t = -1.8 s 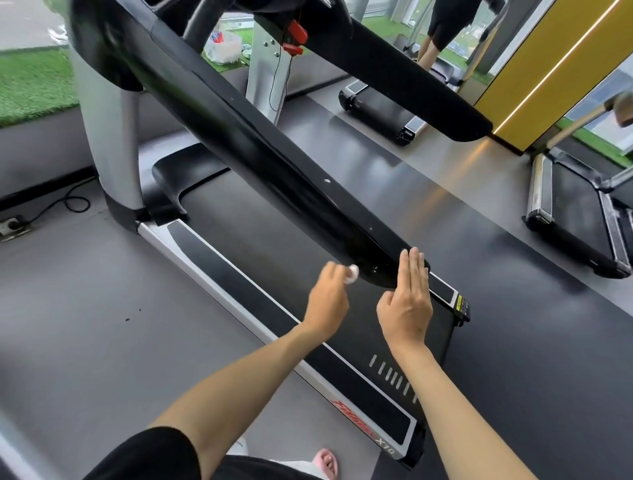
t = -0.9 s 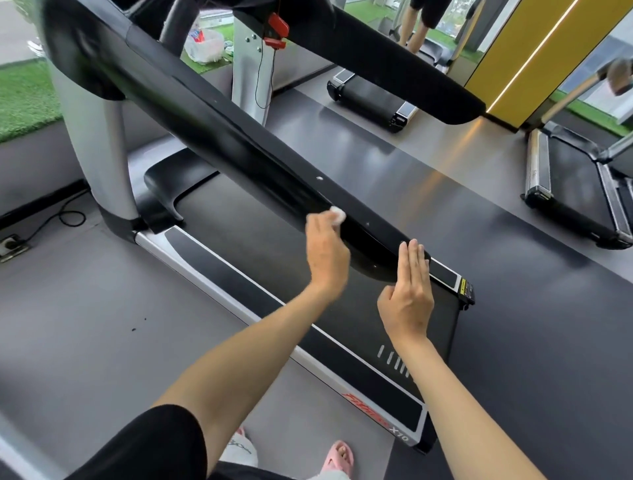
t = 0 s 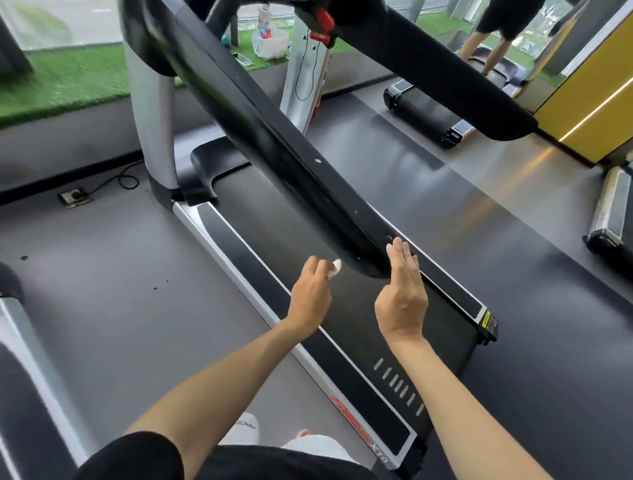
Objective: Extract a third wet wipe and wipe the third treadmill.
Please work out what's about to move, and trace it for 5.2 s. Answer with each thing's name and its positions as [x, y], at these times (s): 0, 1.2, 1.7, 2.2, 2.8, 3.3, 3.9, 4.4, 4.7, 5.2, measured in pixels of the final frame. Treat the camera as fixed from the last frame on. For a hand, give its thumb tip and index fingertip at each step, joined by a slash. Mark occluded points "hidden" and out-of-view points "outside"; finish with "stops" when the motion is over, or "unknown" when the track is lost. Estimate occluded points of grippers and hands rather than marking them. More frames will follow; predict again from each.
white folded wet wipe: [335, 267] [348, 232] [357, 243] [377, 256] [342, 207] [317, 219] [306, 234] [374, 256] [304, 226] [369, 244]
left hand: [321, 277]/[328, 272] [334, 239]/[347, 230] [342, 249]/[357, 241] [365, 262]/[376, 251] [337, 213]/[341, 215] [315, 223]/[322, 225] [302, 239]/[304, 231] [365, 263]/[373, 255] [303, 231]/[308, 232] [358, 248]/[367, 244]
right hand: [410, 273]/[396, 244] [398, 292]/[401, 245] [400, 284]/[398, 245] [408, 283]/[402, 243] [409, 284]/[400, 243] [414, 287]/[401, 244] [409, 288]/[398, 248] [410, 282]/[400, 249] [408, 285]/[397, 249] [408, 280]/[398, 249]

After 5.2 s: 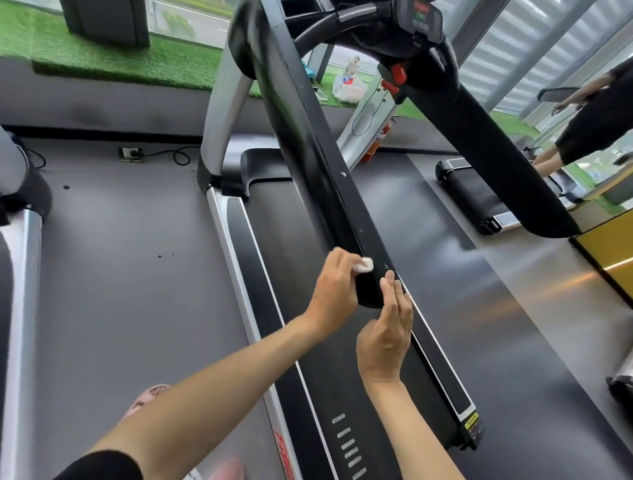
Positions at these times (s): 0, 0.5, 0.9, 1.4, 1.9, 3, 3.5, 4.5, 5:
white folded wet wipe: [364, 265] [309, 240] [332, 281] [366, 310] [400, 249] [315, 149] [307, 96] outside [288, 35]
left hand: [352, 266]/[362, 264] [302, 234]/[305, 239] [329, 284]/[334, 280] [363, 315]/[368, 305] [389, 249]/[402, 237] [309, 146]/[317, 137] [293, 107]/[301, 80] outside [268, 45]/[291, 36]
right hand: [391, 315]/[390, 280] [395, 325]/[391, 279] [398, 316]/[393, 274] [417, 305]/[431, 266] [447, 274]/[451, 253] [326, 145]/[326, 149] [303, 102]/[308, 98] [287, 48]/[297, 52] [293, 61]/[310, 59]

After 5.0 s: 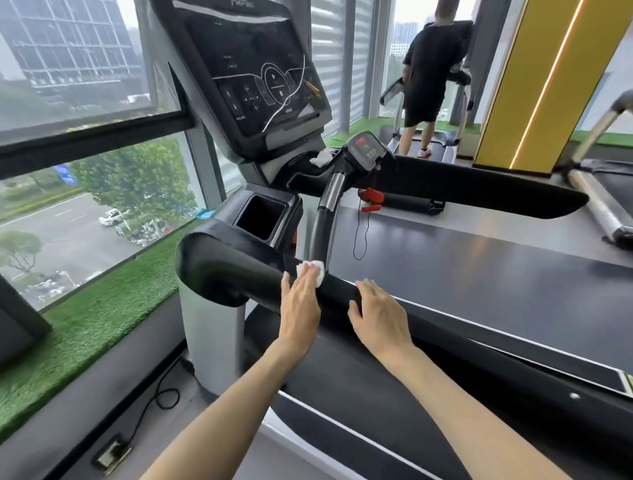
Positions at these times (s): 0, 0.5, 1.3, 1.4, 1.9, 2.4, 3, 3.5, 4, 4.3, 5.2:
white folded wet wipe: [313, 271] [313, 276] [280, 269] [239, 264] [313, 290] [363, 296] [389, 310] [386, 306] [398, 310] [327, 271] [432, 333]
left hand: [299, 296]/[317, 270] [305, 295]/[324, 281] [272, 284]/[278, 265] [234, 270]/[238, 257] [296, 308]/[306, 279] [355, 319]/[374, 296] [369, 320]/[387, 301] [378, 319]/[394, 306] [387, 332]/[406, 305] [312, 292]/[324, 266] [418, 349]/[432, 326]
right hand: [354, 298]/[359, 278] [363, 340]/[372, 301] [369, 334]/[374, 296] [368, 334]/[374, 298] [370, 332]/[374, 296] [369, 334]/[384, 303] [401, 347]/[404, 316] [404, 363]/[403, 320] [450, 364]/[459, 337] [449, 362]/[458, 336] [457, 359]/[462, 334]

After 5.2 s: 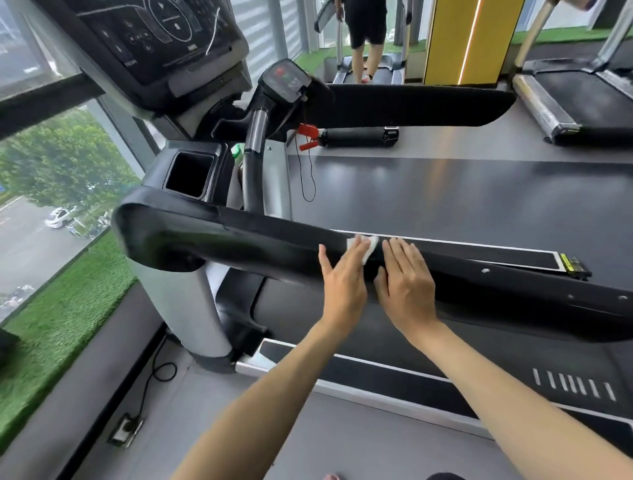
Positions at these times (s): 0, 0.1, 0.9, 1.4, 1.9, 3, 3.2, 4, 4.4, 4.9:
white folded wet wipe: [364, 246] [355, 235] [301, 215] [331, 230] [388, 224] [543, 269] [431, 238] [499, 255] [514, 275] [525, 270]
left hand: [352, 263]/[364, 241] [331, 248]/[343, 228] [296, 235]/[299, 213] [325, 252]/[327, 227] [374, 241]/[383, 218] [527, 283]/[536, 259] [424, 261]/[427, 236] [479, 270]/[490, 246] [515, 300]/[520, 270] [523, 301]/[533, 270]
right hand: [389, 264]/[393, 242] [389, 262]/[392, 241] [442, 279]/[440, 254] [456, 300]/[451, 264] [453, 295]/[449, 266] [539, 327]/[536, 283] [543, 333]/[535, 286] [548, 335]/[536, 287] [559, 334]/[553, 283] [622, 344]/[629, 300]

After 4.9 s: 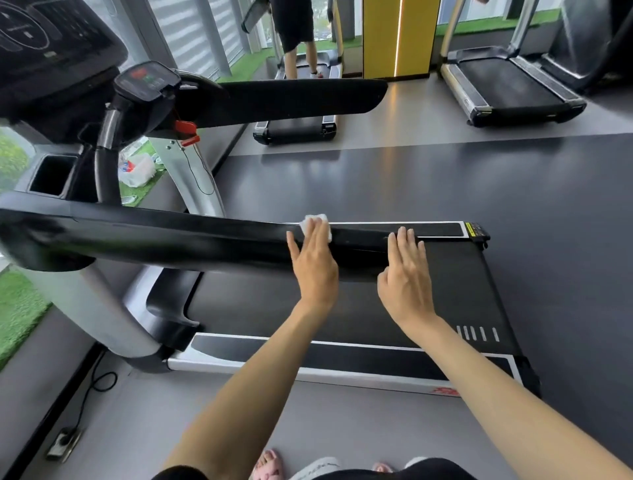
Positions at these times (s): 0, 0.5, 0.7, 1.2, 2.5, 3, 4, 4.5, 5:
white folded wet wipe: [316, 226] [322, 229] [390, 244] [387, 245] [353, 224] [353, 225] [404, 237] [408, 257] [423, 228]
left hand: [316, 251]/[324, 225] [326, 253]/[330, 225] [371, 262]/[386, 235] [366, 262]/[386, 236] [349, 244]/[347, 220] [352, 246]/[353, 222] [399, 262]/[408, 240] [403, 283]/[397, 262] [395, 318]/[391, 316]
right hand: [395, 276]/[397, 240] [412, 275]/[410, 230] [417, 273]/[416, 226] [419, 270]/[417, 227] [439, 264]/[436, 221] [441, 263]/[435, 223] [444, 269]/[430, 238] [451, 272]/[434, 235] [460, 271]/[443, 244]

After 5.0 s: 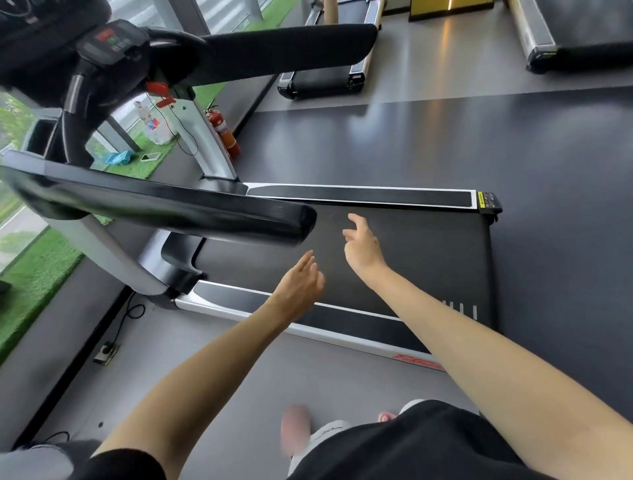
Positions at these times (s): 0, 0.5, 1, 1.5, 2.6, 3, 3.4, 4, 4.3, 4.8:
white folded wet wipe: [331, 198] [346, 168] [345, 135] [364, 104] outside [108, 5] [53, 46] [85, 68] [82, 71] [107, 74]
white crumpled wet wipe: hidden hidden hidden hidden hidden hidden [94, 36] [102, 63] [99, 62] [94, 42]
left hand: [302, 283]/[302, 281] [337, 163]/[346, 158] [338, 126]/[345, 126] [354, 109]/[359, 100] [215, 3]/outside [107, 8]/[104, 4] [50, 47]/[47, 43] [79, 66]/[85, 65] [71, 68]/[74, 69] [107, 72]/[111, 73]
right hand: [356, 244]/[351, 215] [361, 176]/[357, 164] [355, 134]/[355, 130] [371, 97]/[376, 87] outside outside [100, 28]/[96, 25] [106, 64]/[95, 69] [107, 65]/[102, 67] [100, 49]/[96, 46]

